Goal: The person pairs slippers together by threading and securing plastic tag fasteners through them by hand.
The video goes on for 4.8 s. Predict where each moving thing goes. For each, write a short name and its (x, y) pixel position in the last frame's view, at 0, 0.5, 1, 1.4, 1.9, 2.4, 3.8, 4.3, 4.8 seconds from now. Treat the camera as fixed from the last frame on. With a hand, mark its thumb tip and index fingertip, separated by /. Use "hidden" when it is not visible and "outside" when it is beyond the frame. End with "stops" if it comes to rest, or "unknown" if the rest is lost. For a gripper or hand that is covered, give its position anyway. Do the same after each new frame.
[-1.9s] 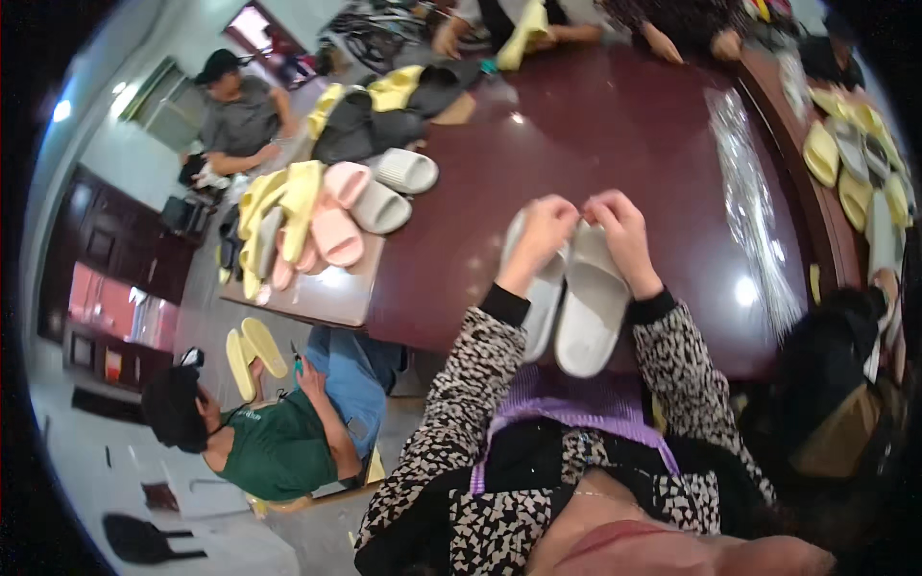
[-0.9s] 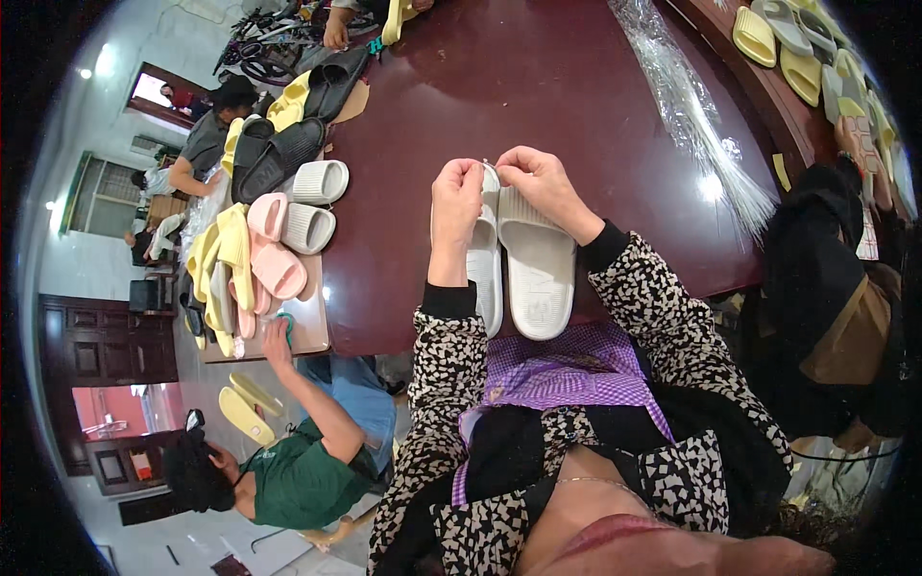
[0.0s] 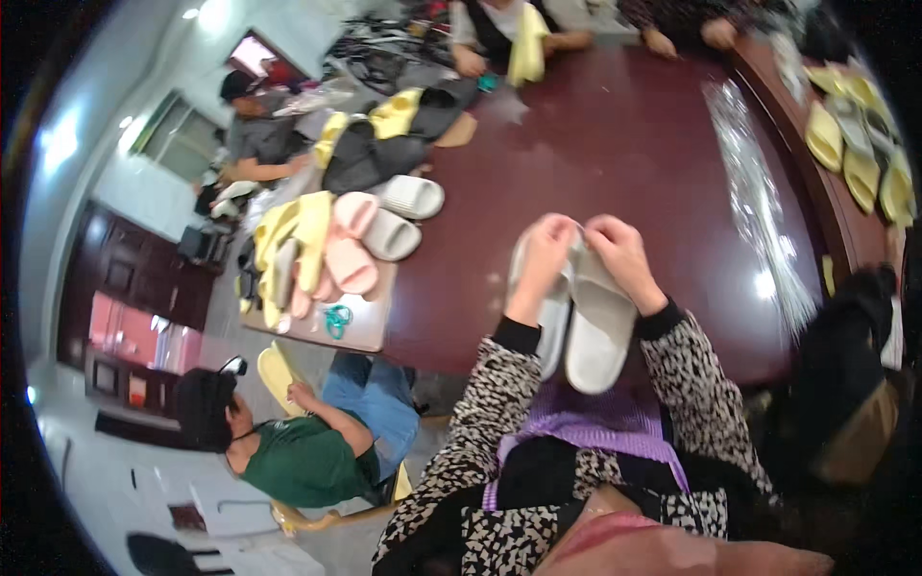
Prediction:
pair of light grey slippers: (576, 312) (575, 309) (581, 313) (579, 309) (572, 308) (575, 299) (630, 290) (809, 139) (864, 130)
left hand: (573, 224)/(577, 225) (580, 226)/(582, 228) (584, 231)/(587, 234) (584, 234)/(586, 236) (516, 235)/(512, 225) (518, 253)/(518, 247) (517, 256)/(520, 251) (468, 254)/(471, 250) (505, 255)/(509, 251)
right hand: (595, 231)/(592, 231) (596, 234)/(594, 236) (597, 235)/(595, 240) (596, 233)/(594, 236) (618, 275)/(615, 265) (600, 295)/(603, 281) (633, 277)/(637, 271) (809, 103)/(814, 103) (786, 239)/(791, 239)

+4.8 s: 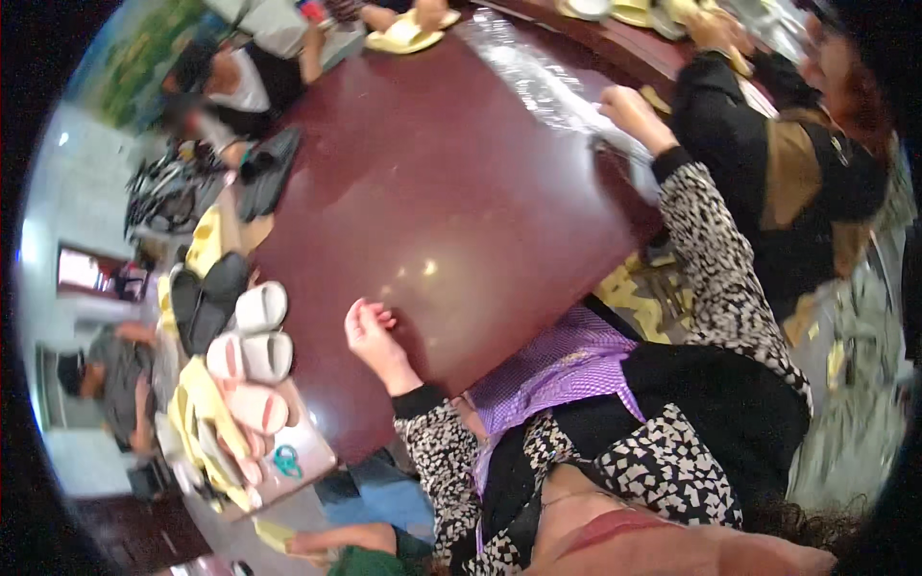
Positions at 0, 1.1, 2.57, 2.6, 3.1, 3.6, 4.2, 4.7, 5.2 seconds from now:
pair of yellow slippers: (270, 551) (270, 551) (270, 551) (270, 551) (270, 551) (353, 291) (453, 264) (465, 272) (465, 272)
thin plastic tag fastener: hidden hidden (500, 340) (492, 344) (491, 356) (475, 213) (504, 167) (511, 239) (514, 290)
left hand: (363, 306)/(364, 298) (378, 294)/(378, 287) (477, 305)/(486, 299) (461, 310)/(470, 304) (454, 333)/(464, 325) (340, 295)/(322, 294) (447, 251)/(429, 254) (507, 265)/(503, 248) (514, 315)/(511, 309)
right hand: (602, 107)/(607, 103) (593, 142)/(592, 150) (570, 127)/(560, 129) (570, 132)/(559, 134) (488, 293)/(462, 303) (484, 184)/(479, 184) (502, 136)/(494, 132) (517, 208)/(512, 208) (506, 235)/(504, 242)

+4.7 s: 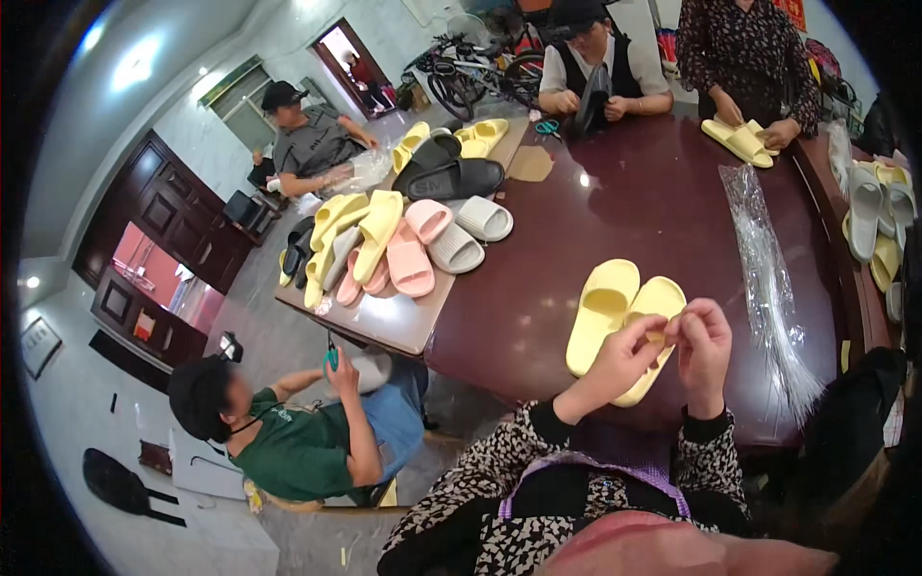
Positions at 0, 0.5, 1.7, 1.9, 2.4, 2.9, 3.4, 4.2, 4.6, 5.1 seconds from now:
thin plastic tag fastener: (670, 328) (645, 356) (617, 403) (618, 406) (615, 407) (609, 410) (605, 418) (616, 403) (618, 405) (602, 407)
left hand: (654, 341)/(661, 330) (631, 368)/(634, 362) (586, 385)/(594, 380) (589, 388)/(598, 381) (587, 390)/(597, 383) (587, 393)/(594, 389) (580, 399)/(585, 394) (593, 398)/(593, 392) (601, 399)/(600, 394) (584, 404)/(583, 399)
right hand: (689, 315)/(687, 312) (670, 324)/(665, 327) (643, 380)/(645, 394) (644, 389)/(643, 401) (641, 397)/(641, 412) (642, 401)/(643, 421) (629, 402)/(633, 416) (646, 381)/(653, 387) (647, 377)/(654, 385) (631, 390)/(638, 394)

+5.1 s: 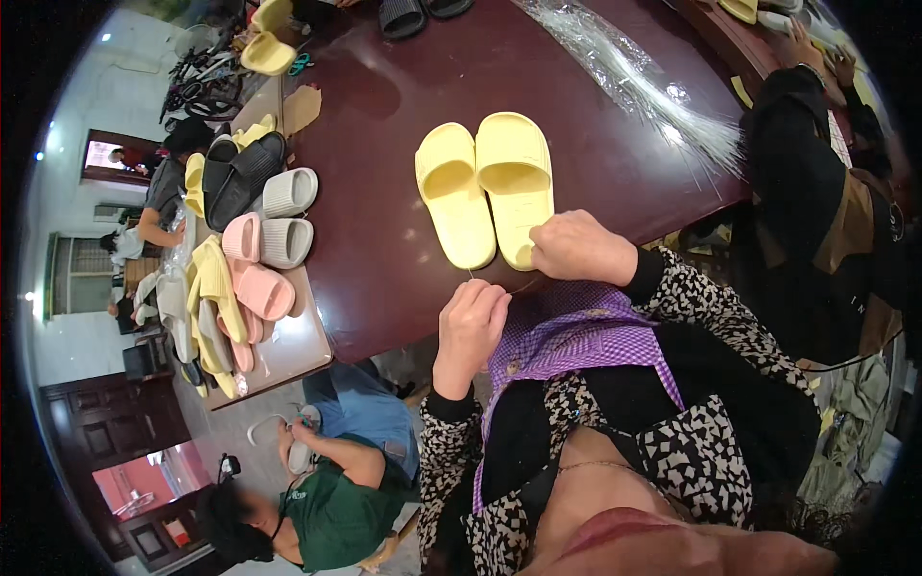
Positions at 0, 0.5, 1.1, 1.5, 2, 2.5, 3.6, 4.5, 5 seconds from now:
pair of yellow slippers: (487, 190) (487, 190) (487, 190) (491, 196) (492, 195) (491, 194) (495, 216) stops
thin plastic tag fastener: (524, 287) (527, 197) (505, 143) (445, 124) (430, 128) (454, 101) (450, 115) (443, 135) (447, 139)
left hand: (504, 297)/(499, 294) (503, 228)/(499, 228) (486, 202)/(481, 201) (468, 184)/(467, 180) (470, 177)/(470, 174) (460, 186)/(457, 170) (451, 134)/(454, 132) (432, 132)/(432, 131) (439, 134)/(437, 133)
right hand: (540, 250)/(551, 248) (539, 169)/(555, 172) (520, 119)/(531, 116) (457, 122)/(457, 122) (438, 131)/(439, 134) (459, 113)/(456, 116) (467, 122)/(458, 120) (454, 139)/(450, 139) (456, 140)/(454, 141)

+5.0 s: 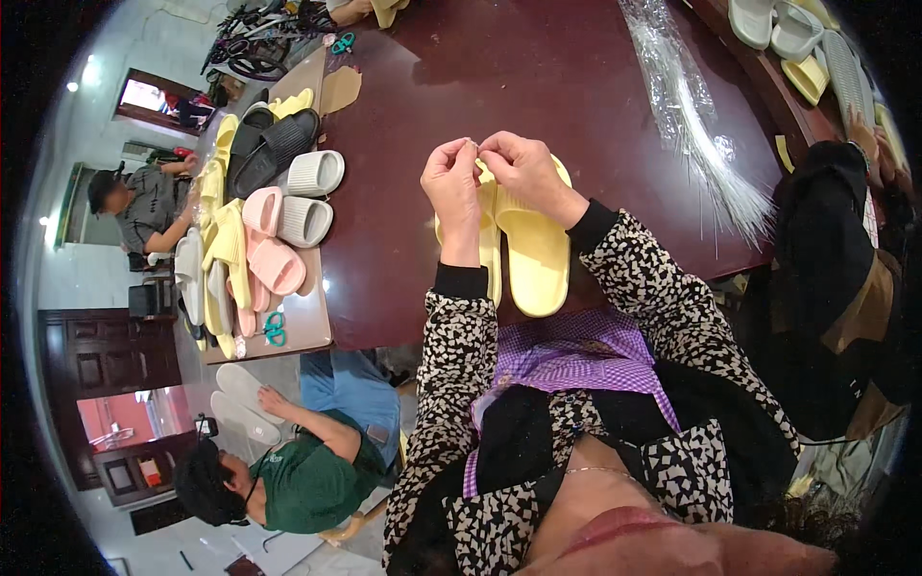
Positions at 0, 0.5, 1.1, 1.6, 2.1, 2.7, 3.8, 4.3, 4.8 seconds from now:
pair of yellow slippers: (513, 235) (511, 235) (503, 238) (506, 239) (506, 241) (508, 240) (504, 228) (532, 195) hidden
left hand: (470, 142)/(468, 141) (467, 144)/(467, 142) (462, 145)/(464, 144) (471, 144)/(477, 146) (478, 147)/(481, 152) (480, 147)/(483, 154) (420, 198)/(425, 190) (431, 200)/(437, 195) (430, 198)/(435, 194)
right hand: (485, 152)/(484, 152) (486, 153)/(484, 152) (481, 150)/(480, 150) (492, 149)/(491, 152) (493, 149)/(493, 150) (495, 151)/(494, 151) (509, 219)/(521, 206) (541, 184)/(545, 175) unknown

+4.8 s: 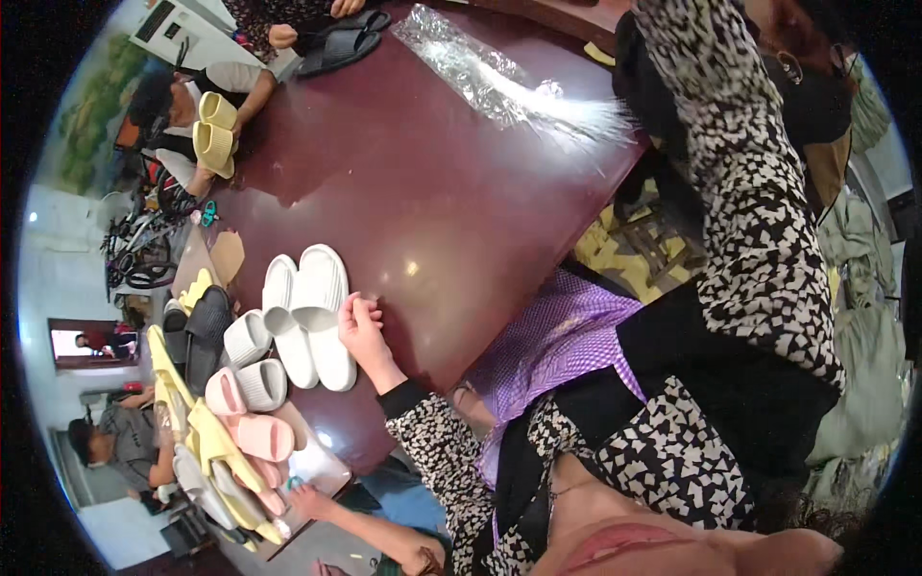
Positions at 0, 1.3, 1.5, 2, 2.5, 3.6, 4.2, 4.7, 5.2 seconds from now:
second pair of light grey slippers: (310, 317) (310, 317) (310, 317) (321, 312) (324, 308) (406, 266) stops
clear bag of plastic tag fasteners: (504, 84) (504, 84) (504, 84) (504, 84) (504, 84) (504, 84) (466, 97) (449, 77) (447, 82)
thin plastic tag fastener: hidden hidden (558, 114) (596, 76) (592, 58) (556, 152) (435, 175) (403, 245) (334, 262)
left hand: (356, 297)/(359, 292) (359, 302)/(358, 298) (353, 305)/(351, 303) (321, 334)/(304, 335) (319, 313)/(307, 310) (543, 165)/(545, 154) (482, 193)/(493, 184) (441, 250)/(454, 235) (407, 272)/(416, 252)
right hand: outside (560, 90)/(553, 89) (563, 110)/(552, 106) (601, 77)/(589, 66) (608, 55)/(596, 49) (552, 131)/(540, 125) (491, 122)/(470, 107) (472, 100)/(453, 86) (479, 106)/(452, 91)

